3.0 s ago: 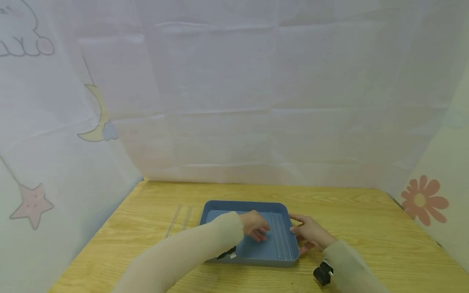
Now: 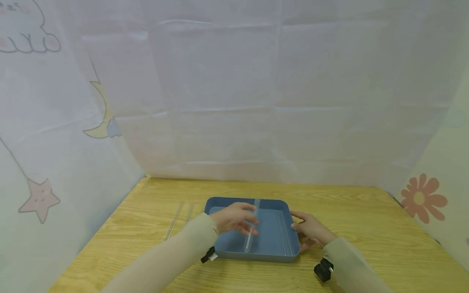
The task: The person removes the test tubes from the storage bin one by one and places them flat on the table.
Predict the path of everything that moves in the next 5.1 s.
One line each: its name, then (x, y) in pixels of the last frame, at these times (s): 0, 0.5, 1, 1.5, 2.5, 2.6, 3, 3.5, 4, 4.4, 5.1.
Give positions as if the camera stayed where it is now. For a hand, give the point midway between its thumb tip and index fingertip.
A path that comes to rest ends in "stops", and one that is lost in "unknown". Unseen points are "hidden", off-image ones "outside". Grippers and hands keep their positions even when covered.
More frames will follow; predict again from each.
clear glass test tube: (252, 225) (243, 225) (238, 226) (229, 226) (219, 228) (218, 228) (216, 229) (213, 230) (207, 228) (204, 229) (195, 230)
left hand: (262, 214) (252, 213) (248, 214) (238, 214) (227, 216) (227, 217) (225, 219) (221, 219) (215, 218) (212, 219) (203, 220)

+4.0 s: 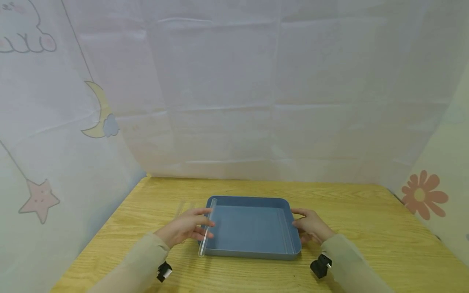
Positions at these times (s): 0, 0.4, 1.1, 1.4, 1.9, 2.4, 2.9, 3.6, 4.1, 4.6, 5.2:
clear glass test tube: (208, 227) (204, 228) (195, 228) (190, 228) (182, 227) (175, 226) (169, 224) (164, 222) (162, 220) (162, 218) (164, 216)
left hand: (216, 217) (213, 218) (203, 219) (198, 218) (190, 218) (182, 216) (176, 215) (170, 214) (168, 213) (169, 211) (171, 211)

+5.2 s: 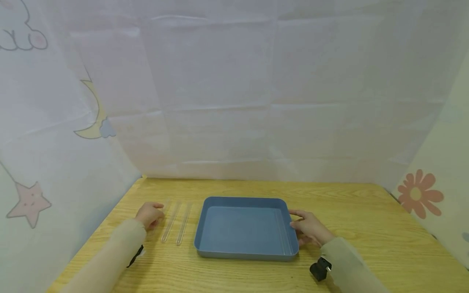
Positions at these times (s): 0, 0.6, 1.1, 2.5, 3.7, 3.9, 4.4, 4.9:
left hand: (167, 212) (167, 213) (162, 213) (160, 218) (175, 225) (178, 225) (188, 226) (195, 226)

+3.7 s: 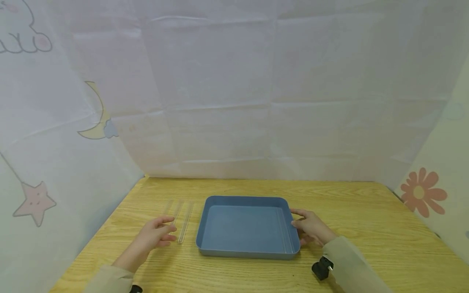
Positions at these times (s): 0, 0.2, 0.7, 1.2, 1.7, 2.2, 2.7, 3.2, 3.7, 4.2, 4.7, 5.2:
left hand: (177, 224) (180, 223) (189, 224) (196, 225) (207, 225) (213, 223) (218, 218) (226, 219) (234, 220) (240, 221) (244, 222) (249, 223)

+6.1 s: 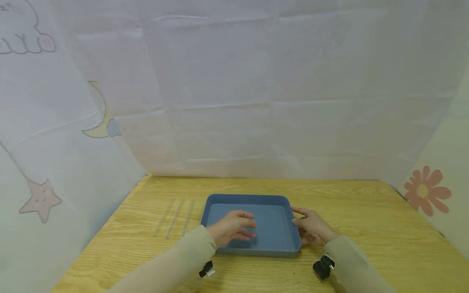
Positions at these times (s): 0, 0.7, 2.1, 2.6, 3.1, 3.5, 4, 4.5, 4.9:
clear glass test tube: (284, 229) (284, 229) (284, 229) (279, 227) (274, 226) (271, 222) (262, 219) (247, 221) (238, 222)
left hand: (260, 221) (270, 227) (285, 225) unknown

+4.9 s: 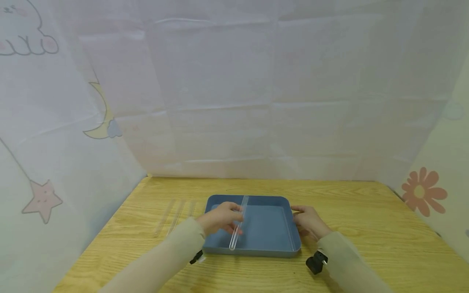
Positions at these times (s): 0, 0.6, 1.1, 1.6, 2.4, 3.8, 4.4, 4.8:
clear glass test tube: (239, 222) (228, 223) (221, 224) (211, 223) (198, 222) (174, 220) (166, 222) (161, 222)
left hand: (249, 216) (238, 216) (230, 217) (219, 215) (205, 214) (179, 211) (172, 213) (169, 213)

